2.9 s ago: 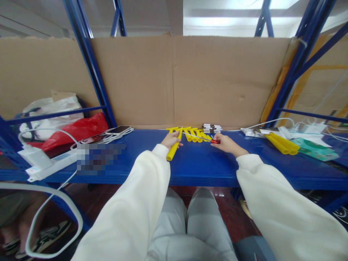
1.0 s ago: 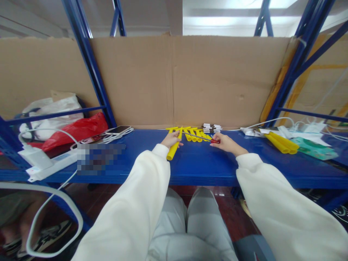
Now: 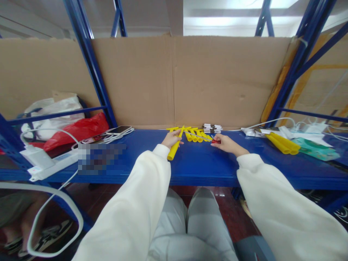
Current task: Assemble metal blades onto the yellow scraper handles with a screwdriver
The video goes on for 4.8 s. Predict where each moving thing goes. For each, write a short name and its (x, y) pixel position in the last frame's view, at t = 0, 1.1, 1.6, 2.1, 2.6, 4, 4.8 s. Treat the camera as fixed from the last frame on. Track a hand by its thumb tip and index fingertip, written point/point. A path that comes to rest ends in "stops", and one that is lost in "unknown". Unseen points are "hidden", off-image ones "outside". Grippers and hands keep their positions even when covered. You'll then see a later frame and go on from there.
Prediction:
yellow scraper handle: (176, 146) (178, 144) (181, 143) stops
black and white packaging sleeve: (212, 125) (212, 125) (212, 125) (212, 125) (212, 125) (210, 121) (200, 125)
right hand: (210, 143)/(216, 142) (213, 145)/(214, 146) (213, 144)/(213, 146) (216, 142)/(214, 141) (219, 134)/(217, 136) (216, 122)/(219, 122) (204, 122)/(206, 122)

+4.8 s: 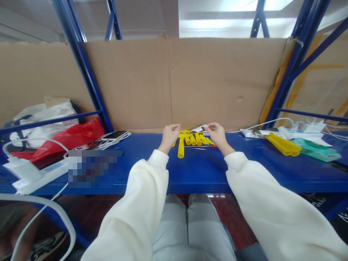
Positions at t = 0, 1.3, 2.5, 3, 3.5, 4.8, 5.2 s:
yellow scraper handle: (181, 146) (181, 146) (181, 146) (179, 144) (175, 137) (162, 135) (163, 136)
black and white packaging sleeve: (200, 128) (195, 131) (197, 128) (197, 129) (197, 128) (198, 133) (190, 135)
left hand: (179, 127)/(181, 126) (194, 139)/(183, 121) (183, 141)/(178, 135) (183, 144)/(181, 142) (179, 137)/(179, 137) (166, 132)/(166, 129) (169, 133)/(168, 129)
right hand: (203, 125)/(205, 125) (201, 131)/(206, 127) (202, 130)/(206, 133) (202, 129)/(207, 134) (203, 128)/(208, 134) (205, 128)/(209, 133) (198, 134)/(203, 137)

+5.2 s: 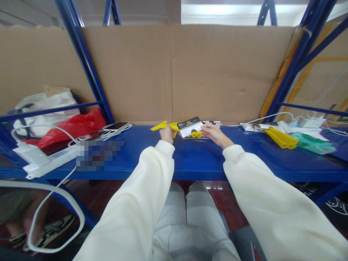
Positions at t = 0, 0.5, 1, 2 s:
yellow scraper handle: (164, 128) (168, 126) (175, 127) (197, 139)
left hand: (170, 125)/(168, 121) (173, 124)/(172, 123) (177, 124)/(178, 124) (179, 121)/(183, 125)

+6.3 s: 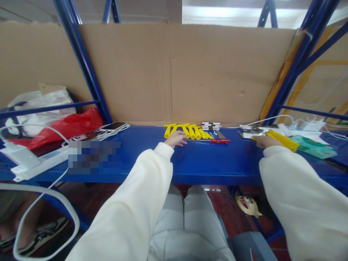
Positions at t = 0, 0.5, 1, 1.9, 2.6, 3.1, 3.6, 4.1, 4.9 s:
yellow scraper handle: (260, 139) (258, 140) (257, 140) (267, 142) stops
left hand: (188, 137)/(187, 134) (187, 137)/(187, 135) (188, 138)/(187, 135) (187, 138)/(188, 138) (186, 133)/(188, 135) (175, 127)/(176, 125) (168, 132)/(165, 127) (173, 134)/(174, 134) (169, 134)/(172, 133)

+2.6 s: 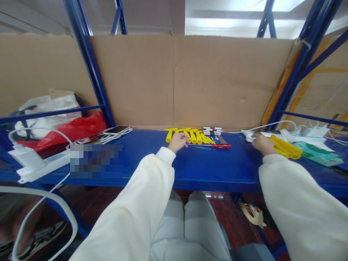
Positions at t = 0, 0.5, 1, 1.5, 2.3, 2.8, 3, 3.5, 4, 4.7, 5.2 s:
yellow scraper handle: (169, 135) (169, 135) (169, 135) (169, 135) (172, 134) (175, 134) (175, 134) (174, 124) (172, 122) (181, 125) (184, 129)
left hand: (188, 138)/(190, 139) (177, 132)/(178, 130) (170, 137)/(167, 132) (175, 138)/(176, 138) (171, 138)/(174, 138) (176, 140)/(177, 140) (176, 140)/(177, 138) (173, 128)/(170, 124) (177, 126)/(175, 127) (185, 129)/(180, 129) (185, 136)/(181, 132)

